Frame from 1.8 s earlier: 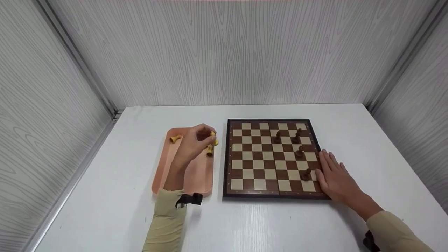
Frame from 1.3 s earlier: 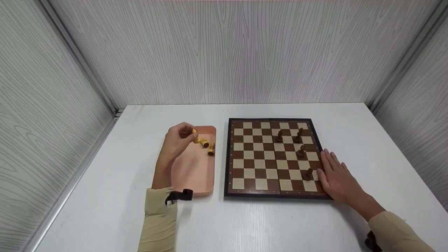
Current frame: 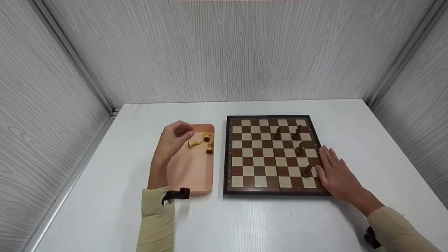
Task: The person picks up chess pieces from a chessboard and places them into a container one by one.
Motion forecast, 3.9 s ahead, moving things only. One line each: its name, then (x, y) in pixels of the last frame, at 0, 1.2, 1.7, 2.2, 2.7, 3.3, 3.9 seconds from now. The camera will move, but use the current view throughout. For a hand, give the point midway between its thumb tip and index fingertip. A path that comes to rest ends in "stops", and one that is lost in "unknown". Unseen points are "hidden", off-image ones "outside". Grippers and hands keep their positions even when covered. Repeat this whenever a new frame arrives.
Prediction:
left hand: (191, 127) (225, 129) (239, 129) (255, 128) (263, 125) (272, 126) (276, 126)

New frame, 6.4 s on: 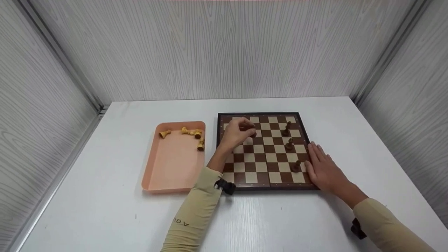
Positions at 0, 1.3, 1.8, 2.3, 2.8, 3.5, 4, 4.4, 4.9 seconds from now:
dark brown chess piece: (253, 132) (218, 130) (205, 129) (190, 131) (181, 136) hidden hidden (177, 133) (177, 133)
left hand: (251, 125) (217, 123) (203, 122) (188, 123) (180, 128) (185, 123) (200, 123) (212, 123) (234, 123)

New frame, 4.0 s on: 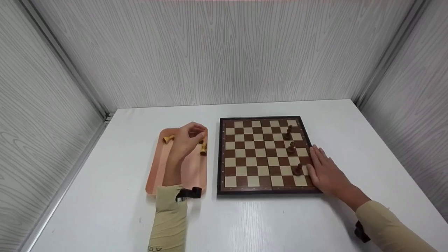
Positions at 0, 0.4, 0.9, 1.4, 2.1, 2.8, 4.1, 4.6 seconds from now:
left hand: (202, 128) (214, 128) (236, 128) (253, 130) (267, 128) (277, 126) (287, 125) (288, 123)

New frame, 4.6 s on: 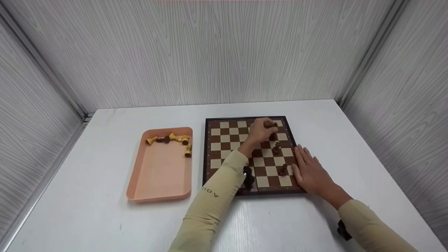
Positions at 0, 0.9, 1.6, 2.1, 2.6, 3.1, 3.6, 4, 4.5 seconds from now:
tall dark brown chess piece: (274, 132) (274, 128) (262, 131) (251, 138) (238, 139) (224, 139) (208, 136) (198, 137) (185, 136)
left hand: (273, 123) (274, 120) (262, 123) (250, 130) (237, 131) (222, 132) (208, 129) (198, 129) (186, 129)

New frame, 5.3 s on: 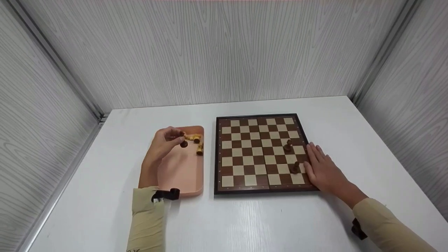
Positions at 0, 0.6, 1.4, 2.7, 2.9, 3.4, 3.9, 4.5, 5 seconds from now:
tall dark brown chess piece: (183, 140) (193, 144) stops
left hand: (181, 133) (175, 132) (187, 130) (226, 133) (231, 133) (246, 131) (260, 132) (273, 134) (281, 136)

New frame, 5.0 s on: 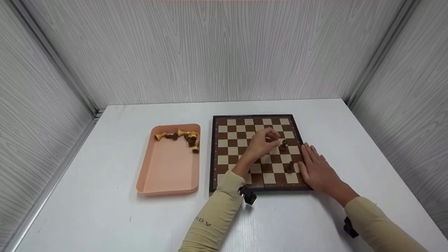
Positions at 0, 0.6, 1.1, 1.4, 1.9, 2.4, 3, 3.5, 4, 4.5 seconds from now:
dark brown chess piece: (283, 146) (284, 146) (284, 147) (284, 147) (284, 143) (279, 142) (270, 141) (257, 139) (247, 138) (237, 133)
left hand: (276, 136) (283, 138) (283, 140) (283, 139) (284, 137) (277, 137) (268, 135) (256, 133) (246, 132) (237, 127)

